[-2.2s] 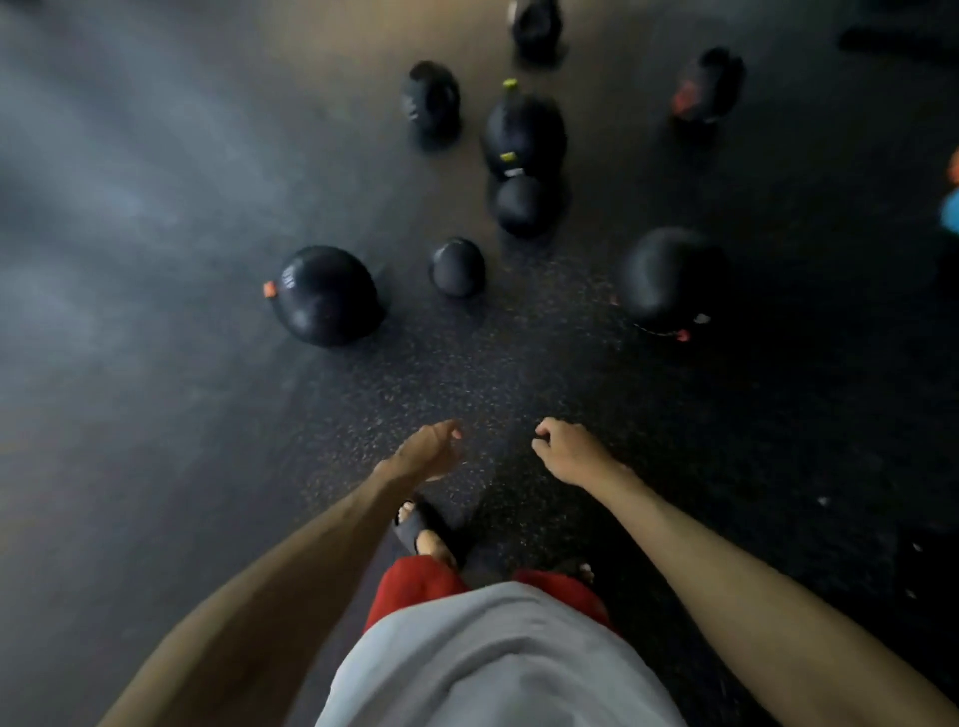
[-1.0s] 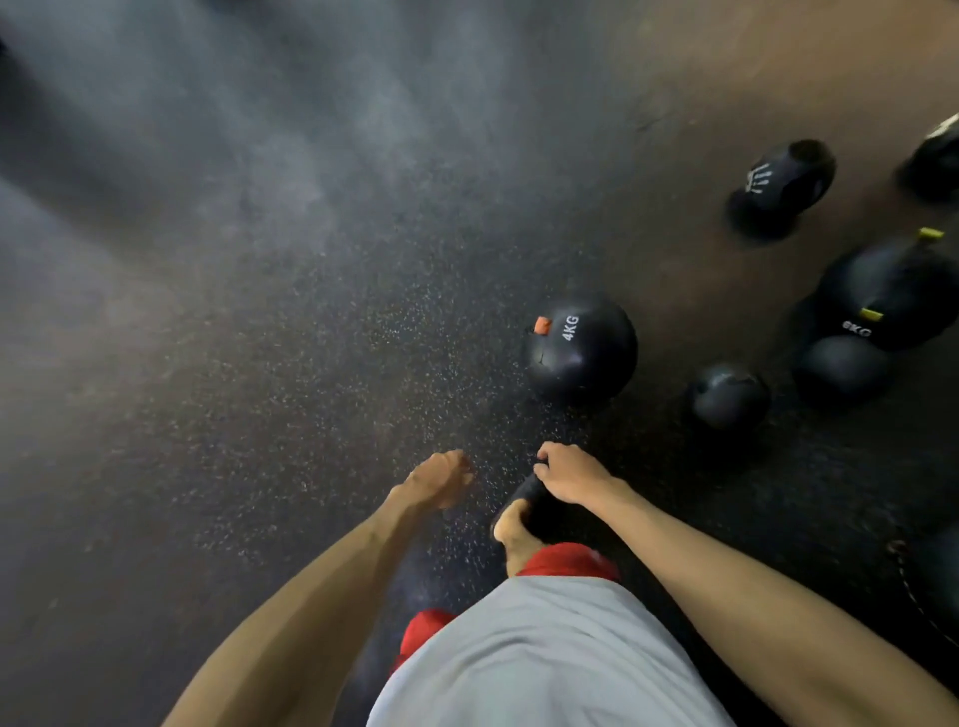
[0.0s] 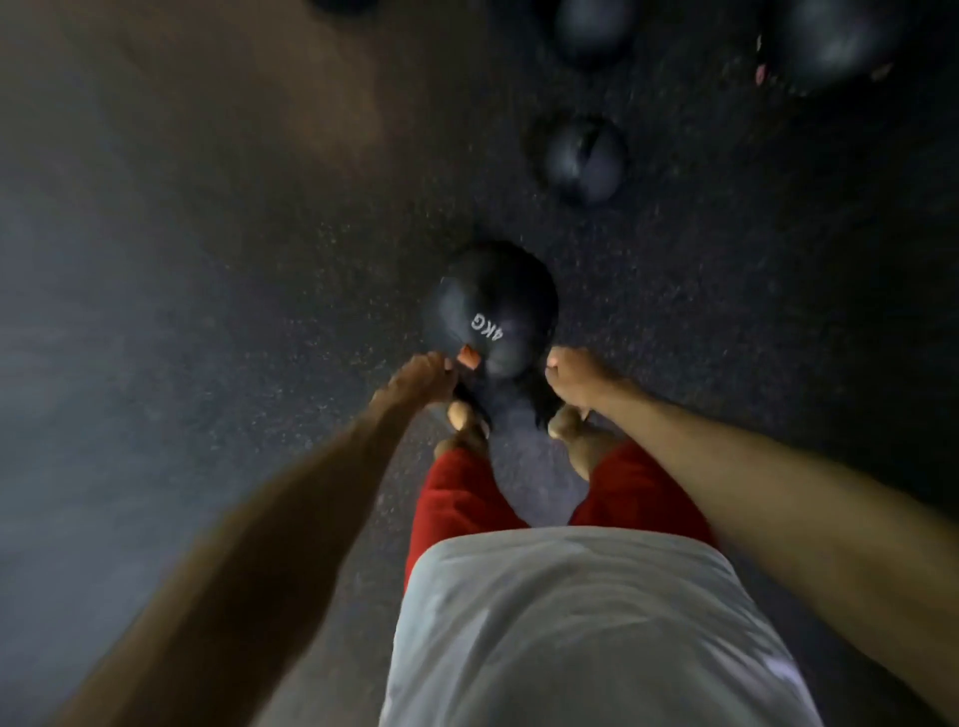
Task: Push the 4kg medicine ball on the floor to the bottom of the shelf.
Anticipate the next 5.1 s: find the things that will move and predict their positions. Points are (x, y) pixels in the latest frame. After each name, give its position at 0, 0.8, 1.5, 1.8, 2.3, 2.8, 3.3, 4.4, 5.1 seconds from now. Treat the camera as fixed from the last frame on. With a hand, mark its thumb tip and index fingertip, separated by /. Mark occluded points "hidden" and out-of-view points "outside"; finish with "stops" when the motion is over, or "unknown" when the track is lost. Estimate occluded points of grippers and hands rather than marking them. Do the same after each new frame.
black 4kg medicine ball with orange tabs: (496, 307) (499, 305) (581, 298) (636, 286) (707, 276) (748, 260) (789, 243) (911, 216) outside
left hand: (450, 371)/(447, 370) (434, 312)/(428, 292) (598, 309)/(563, 254) (679, 285)/(663, 250) (711, 289)/(736, 251) (786, 246)/(801, 220) (791, 238)/(833, 192) outside outside
right hand: (543, 372)/(550, 377) (459, 319)/(511, 332) (640, 318)/(644, 328) (624, 322)/(658, 325) (755, 290)/(771, 304) (748, 261)/(799, 267) (857, 224)/(866, 247) outside outside

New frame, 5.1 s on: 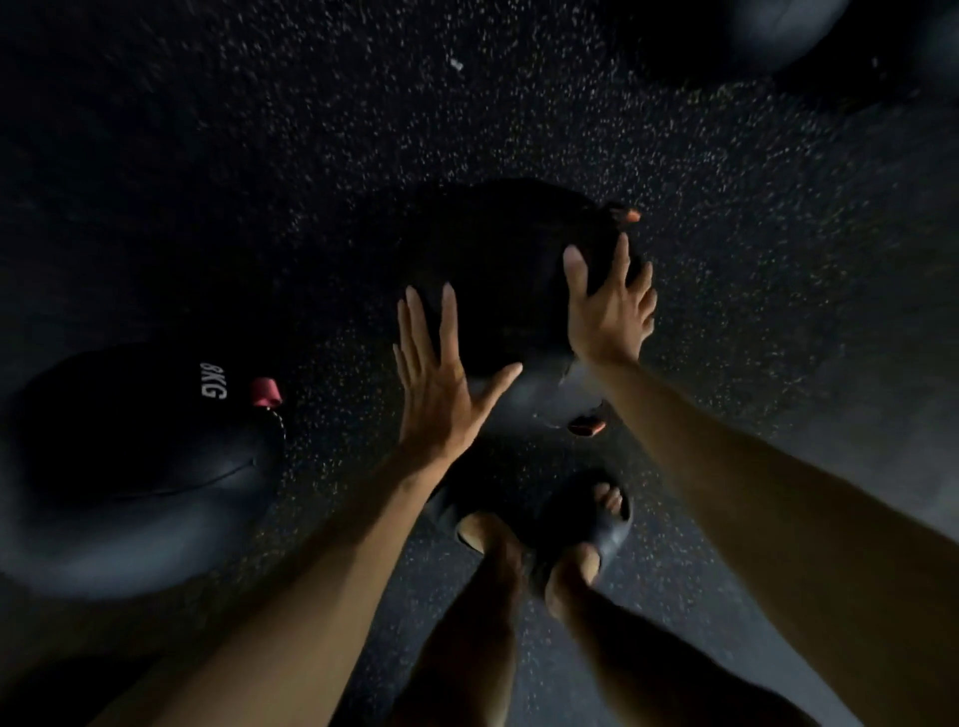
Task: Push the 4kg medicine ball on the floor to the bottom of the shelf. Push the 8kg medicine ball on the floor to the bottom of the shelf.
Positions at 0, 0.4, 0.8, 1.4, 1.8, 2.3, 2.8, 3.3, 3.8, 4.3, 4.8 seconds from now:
black 4kg medicine ball with orange tabs: (517, 307) (529, 200) (562, 128) (567, 19) outside outside outside stops
left hand: (518, 359)/(444, 289) (539, 108)/(476, 80) (597, 98)/(539, 35) outside outside outside outside outside unknown
right hand: (573, 254)/(623, 240) (570, 181)/(624, 144) (636, 8)/(666, 12) outside outside outside outside outside unknown

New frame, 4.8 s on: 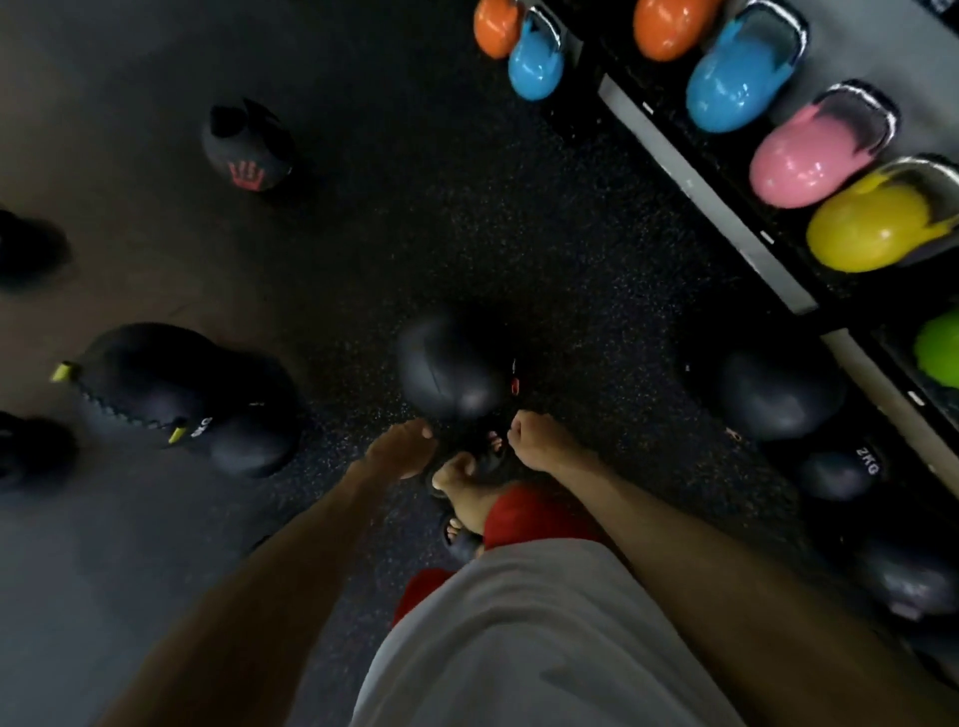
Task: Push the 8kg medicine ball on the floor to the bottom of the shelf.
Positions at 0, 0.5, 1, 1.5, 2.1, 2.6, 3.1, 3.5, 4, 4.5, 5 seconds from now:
black 8kg medicine ball with red tabs: (454, 364) (454, 364) (454, 364) (460, 358) (489, 353) (523, 343) (544, 326) (572, 318) (603, 309) (631, 299) (659, 292)
left hand: (429, 439)/(427, 433) (402, 362)/(400, 362) (398, 342)/(408, 331) (411, 352)/(431, 330) (451, 351)/(474, 322) (510, 344)/(511, 302) (548, 314)/(558, 275) (599, 292)/(596, 265) (595, 299)/(601, 259) (645, 276)/(649, 243) (690, 263)/(681, 244)
right hand: (510, 429)/(516, 435) (451, 379)/(455, 389) (432, 378)/(440, 383) (423, 358)/(461, 369) (492, 353)/(520, 363) (566, 335)/(580, 348) (569, 326)/(587, 337) (571, 302)/(603, 325) (641, 292)/(666, 315) (675, 279)/(689, 296) (687, 284)/(711, 300)

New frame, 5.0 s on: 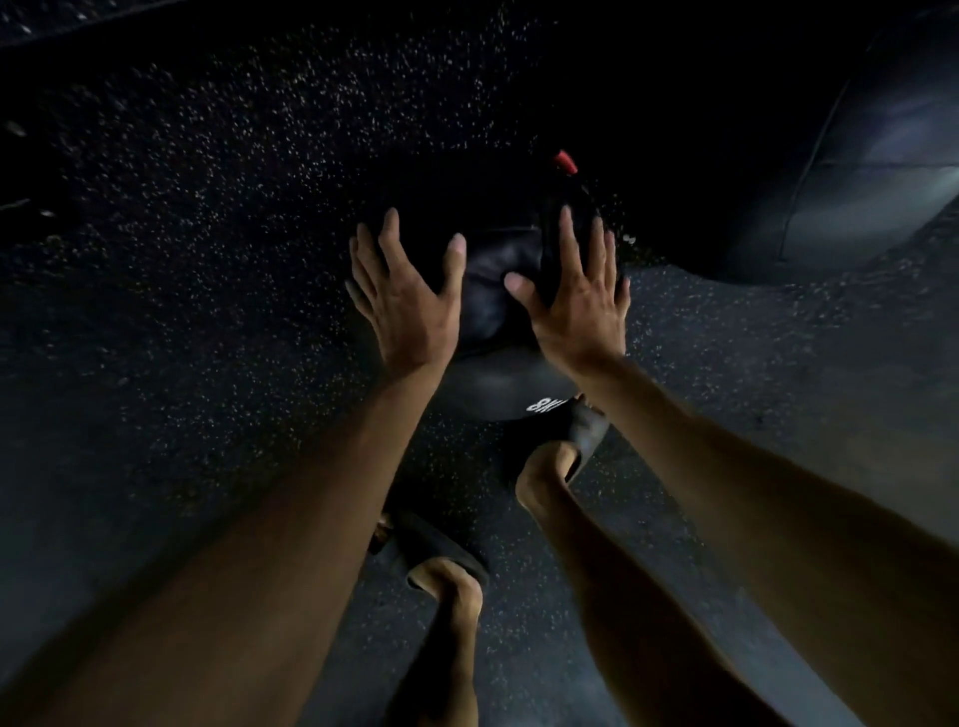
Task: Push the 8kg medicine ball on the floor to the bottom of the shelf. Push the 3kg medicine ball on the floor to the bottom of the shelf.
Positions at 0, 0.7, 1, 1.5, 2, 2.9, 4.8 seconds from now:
black 8kg medicine ball with red tabs: (482, 288) (521, 204) (522, 228) (522, 228) (522, 228) hidden hidden
left hand: (459, 243)/(393, 216) (520, 119)/(452, 60) (528, 120)/(476, 70) outside unknown
right hand: (509, 273)/(571, 213) (605, 97)/(635, 93) (643, 178)/(649, 166) outside unknown

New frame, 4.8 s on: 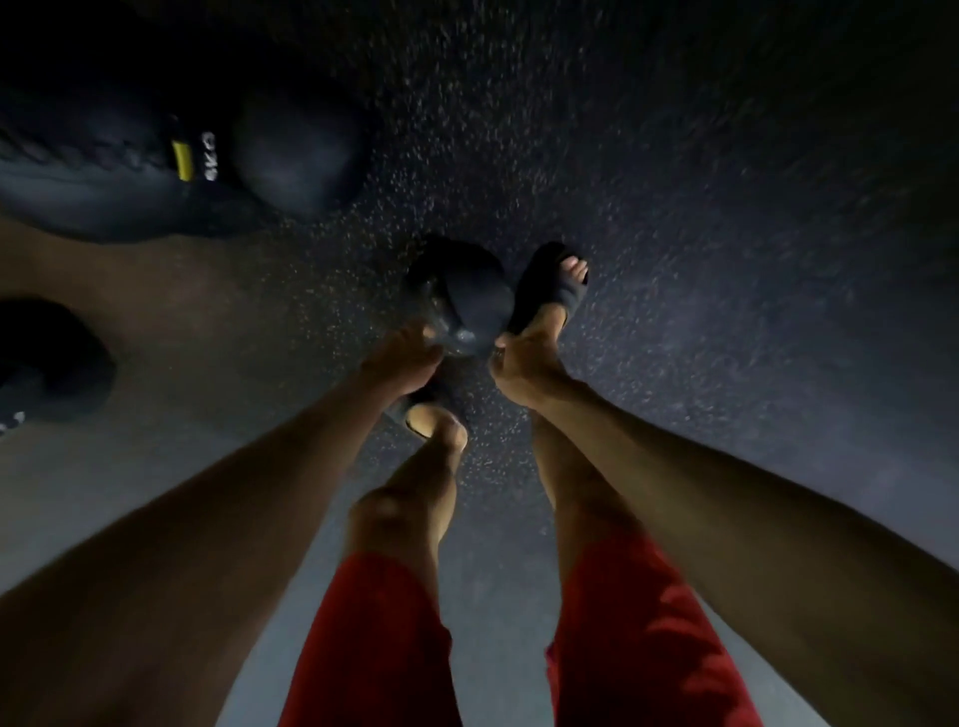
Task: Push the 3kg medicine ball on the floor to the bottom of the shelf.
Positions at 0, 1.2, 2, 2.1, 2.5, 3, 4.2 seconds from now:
small black 3kg medicine ball: (462, 298) (496, 193) (527, 81) (527, 64) outside outside outside
left hand: (436, 342)/(424, 332) (500, 191)/(467, 138) (537, 83)/(503, 14) (539, 48)/outside outside outside outside
right hand: (496, 351)/(515, 344) (523, 193)/(550, 175) (565, 15)/(584, 30) (562, 23)/(587, 19) outside outside outside

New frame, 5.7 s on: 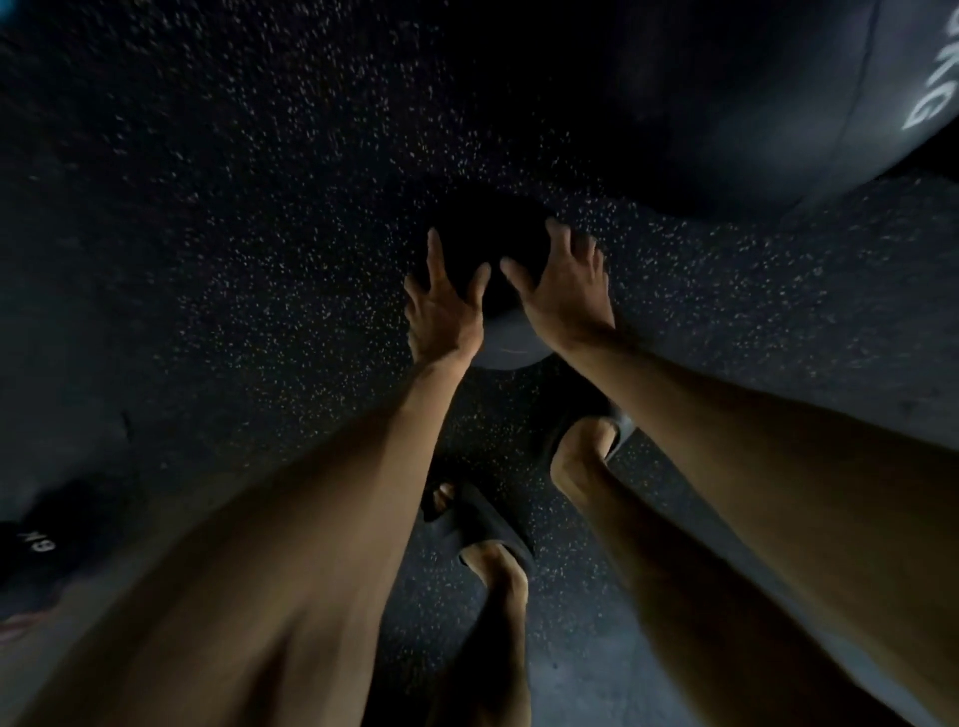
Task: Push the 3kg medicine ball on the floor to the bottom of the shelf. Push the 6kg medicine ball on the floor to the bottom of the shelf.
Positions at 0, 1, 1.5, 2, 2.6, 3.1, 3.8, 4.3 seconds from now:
small black 3kg medicine ball: (494, 285) (442, 115) (466, 64) (446, 129) (446, 129) (446, 129) hidden hidden
left hand: (483, 259)/(430, 233) outside/(372, 22) (429, 8)/outside (136, 41)/(168, 73) unknown
right hand: (502, 270)/(550, 225) (430, 65)/outside outside outside/(364, 20) unknown

